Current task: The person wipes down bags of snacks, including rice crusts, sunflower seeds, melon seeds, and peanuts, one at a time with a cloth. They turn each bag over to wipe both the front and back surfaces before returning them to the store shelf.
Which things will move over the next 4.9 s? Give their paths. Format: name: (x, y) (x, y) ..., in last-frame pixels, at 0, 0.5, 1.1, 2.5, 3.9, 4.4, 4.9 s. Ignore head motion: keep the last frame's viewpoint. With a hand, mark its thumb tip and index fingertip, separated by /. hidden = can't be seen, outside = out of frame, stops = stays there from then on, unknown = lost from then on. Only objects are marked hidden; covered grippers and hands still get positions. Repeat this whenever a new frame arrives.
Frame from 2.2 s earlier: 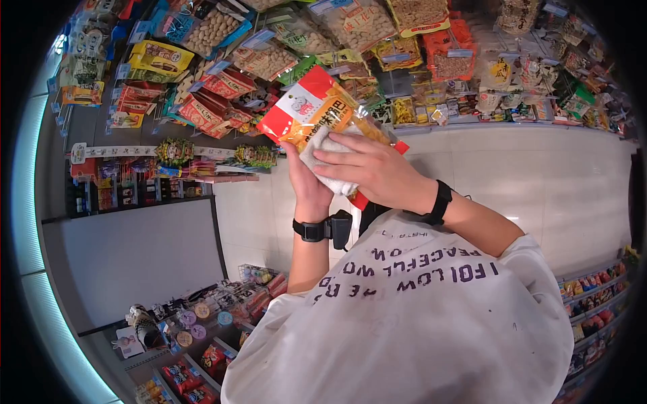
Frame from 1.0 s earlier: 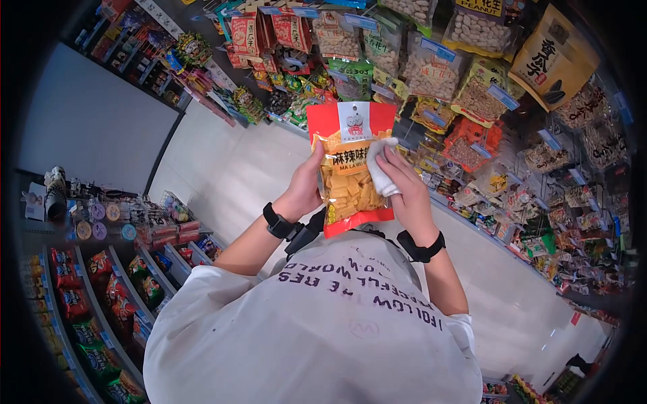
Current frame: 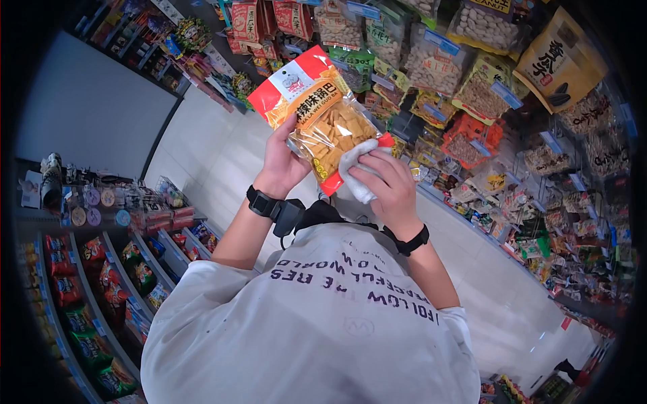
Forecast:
red and orange rice crust bag: (320, 118) (329, 119) (333, 125) (332, 117) (350, 135) (345, 152) (352, 154)
white cloth: (359, 170) (396, 145) (381, 144) (377, 168) (361, 153) (390, 177) (384, 132)
left hand: (291, 114)/(317, 108) (309, 114)/(330, 110) (311, 117)/(339, 116) (299, 113)/(331, 108) (332, 144)/(342, 123) (325, 150)/(337, 145) (349, 162)/(353, 150)
right hand: (370, 181)/(356, 169) (405, 164)/(403, 138) (389, 162)/(378, 139) (391, 184)/(377, 170) (345, 181)/(363, 134) (374, 182)/(364, 164) (381, 156)/(385, 123)

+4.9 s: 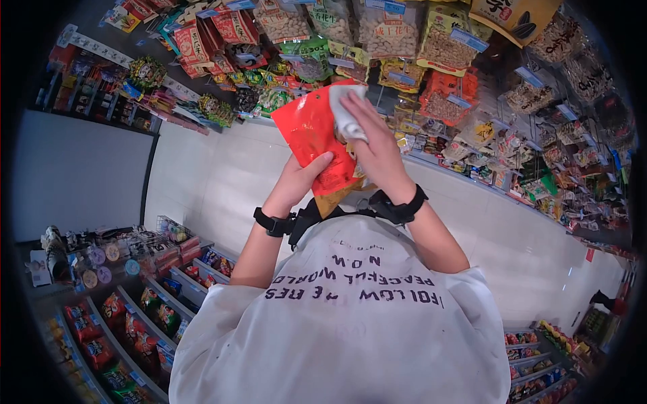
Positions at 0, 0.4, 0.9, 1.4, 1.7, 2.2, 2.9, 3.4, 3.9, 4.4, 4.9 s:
red and orange rice crust bag: (323, 143) (313, 150) (288, 139) (265, 124) (277, 107) (360, 93) (352, 80) (284, 16) outside (359, 4) hidden
white cloth: (348, 111) (331, 109) (289, 182) (304, 159) (331, 137) (398, 122) (389, 56) (290, 41) (352, 31) (390, 48) (486, 7)
left hand: (323, 152)/(325, 138) (312, 153)/(317, 143) (246, 143)/(273, 133) (229, 138)/(250, 117) (241, 121)/(262, 99) (331, 87)/(355, 86) (327, 65)/(353, 71) (254, 23)/(285, 16) (264, 35)/(283, 15) (290, 32)/outside unknown
right hand: (352, 137)/(345, 102) (345, 131)/(328, 102) (315, 192)/(282, 190) (329, 175)/(295, 163) (353, 150)/(329, 123) (395, 140)/(402, 111) (389, 86)/(387, 47) (289, 76)/(274, 36) (319, 34)/(348, 18) (356, 49)/(379, 33) (496, 12)/(495, 2)

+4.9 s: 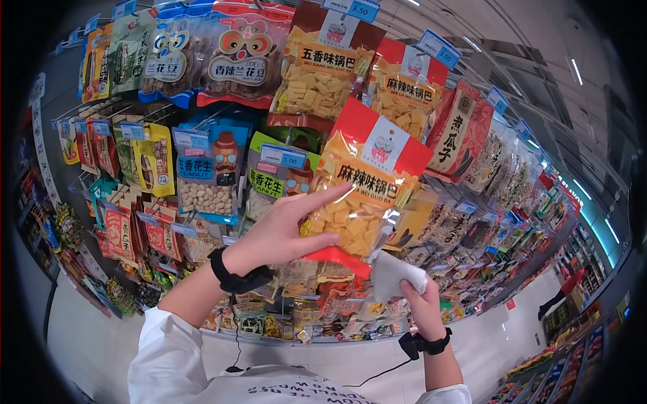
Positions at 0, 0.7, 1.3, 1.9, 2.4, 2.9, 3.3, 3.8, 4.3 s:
red and orange rice crust bag: (364, 189) (394, 108) (406, 92) (405, 91) (399, 107) stops
white cloth: (395, 277) (418, 95) (435, 96) (418, 127) (417, 261) (459, 215) (463, 189) (481, 187) (484, 194)
red and beige sunflower seed bag: (460, 133) (460, 133) (460, 133) (460, 133) (460, 133) (460, 133) (465, 133) (467, 144) (476, 143)
left hand: (335, 242)/(347, 185) (397, 141)/(393, 103) (404, 124)/(403, 84) (375, 146)/(380, 98) (307, 246)/(322, 233) (469, 184)/(471, 155) (463, 159)/(451, 134) (467, 165)/(460, 137) (476, 176)/(466, 134)
right hand: (402, 281)/(400, 268) (428, 87)/(420, 80) (444, 90)/(439, 76) (426, 132)/(421, 115) (424, 261)/(422, 251) (466, 214)/(462, 202) (471, 184)/(466, 175) (493, 183)/(485, 176) (496, 193)/(486, 185)

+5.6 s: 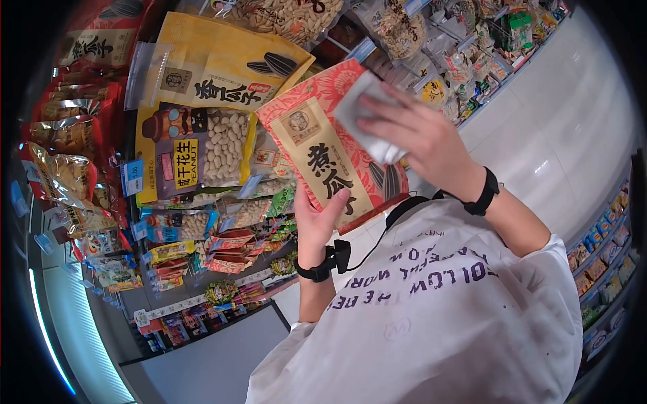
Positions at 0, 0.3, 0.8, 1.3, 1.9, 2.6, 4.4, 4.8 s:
white cloth: (370, 117) (355, 162) (338, 142) (341, 218) (310, 211) (296, 276) (272, 328) (268, 328)
red and beige sunflower seed bag: (334, 146) (296, 149) (333, 179) (309, 182) (308, 233) (278, 249) (261, 290) (263, 289)
left hand: (346, 189)/(327, 168) (306, 185)/(295, 165) (310, 202)/(317, 182) (291, 212)/(307, 190) (294, 233)/(303, 210) (281, 265)/(281, 253) (265, 307)/(263, 292) (265, 308)/(267, 294)
right hand: (394, 137)/(372, 123) (384, 172)/(352, 167) (370, 152)/(335, 137) (364, 213)/(337, 216) (335, 215)/(307, 218) (316, 284)/(295, 287) (280, 325)/(264, 328) (276, 324)/(263, 329)

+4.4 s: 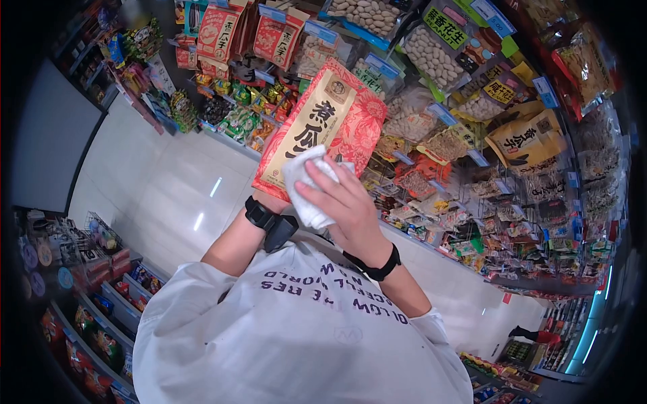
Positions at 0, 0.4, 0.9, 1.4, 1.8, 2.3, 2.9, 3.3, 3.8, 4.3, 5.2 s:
white cloth: (312, 187) (290, 175) (301, 183) (316, 133) (312, 151) (301, 164) (323, 170) (338, 174) (321, 195) (342, 170) (366, 175)
red and beige sunflower seed bag: (323, 131) (328, 134) (305, 136) (307, 147) (290, 140) (297, 132) (336, 150) (316, 138) (317, 151) (319, 154) (335, 145)
left hand: (302, 147)/(323, 136) (285, 143)/(316, 141) (274, 137)/(298, 127) (281, 127)/(310, 119) (268, 135)/(293, 122) (263, 126)/(302, 115) (320, 155)/(313, 118) (294, 144)/(312, 143) (296, 155)/(315, 153) (301, 156)/(316, 152) (321, 162)/(319, 140)
right hand: (334, 199)/(310, 175) (312, 188)/(286, 168) (319, 197)/(293, 189) (340, 150)/(312, 122) (332, 167)/(303, 145) (326, 182)/(298, 156) (379, 165)/(344, 146) (340, 197)/(334, 172) (329, 214)/(318, 198) (349, 192)/(338, 171) (365, 195)/(363, 170)

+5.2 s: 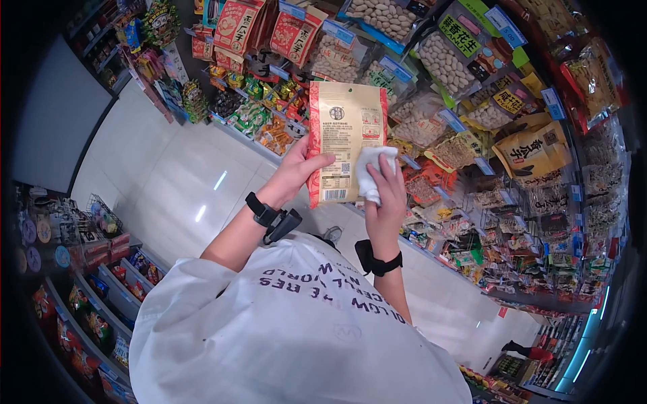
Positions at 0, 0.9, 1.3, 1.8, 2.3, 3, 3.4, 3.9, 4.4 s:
white cloth: (375, 173) (366, 136) (373, 135) (383, 137) (364, 151) (317, 158) (352, 147) (349, 169) (375, 152)
red and beige sunflower seed bag: (347, 141) (349, 159) (343, 162) (345, 161) (335, 155) (327, 141) (323, 138) (308, 133) (340, 146)
left hand: (332, 156)/(330, 135) (339, 184)/(340, 151) (334, 183)/(336, 151) (334, 181)/(335, 149) (323, 166)/(324, 141) (293, 135)/(321, 136) (289, 130)/(319, 131) (276, 127)/(300, 122) (305, 140)/(331, 142)
right hand: (372, 192)/(372, 167) (369, 165)/(369, 131) (370, 160)/(369, 127) (371, 160)/(375, 130) (360, 174)/(357, 145) (324, 185)/(305, 161) (351, 176)/(335, 148) (351, 192)/(336, 168) (364, 176)/(371, 140)

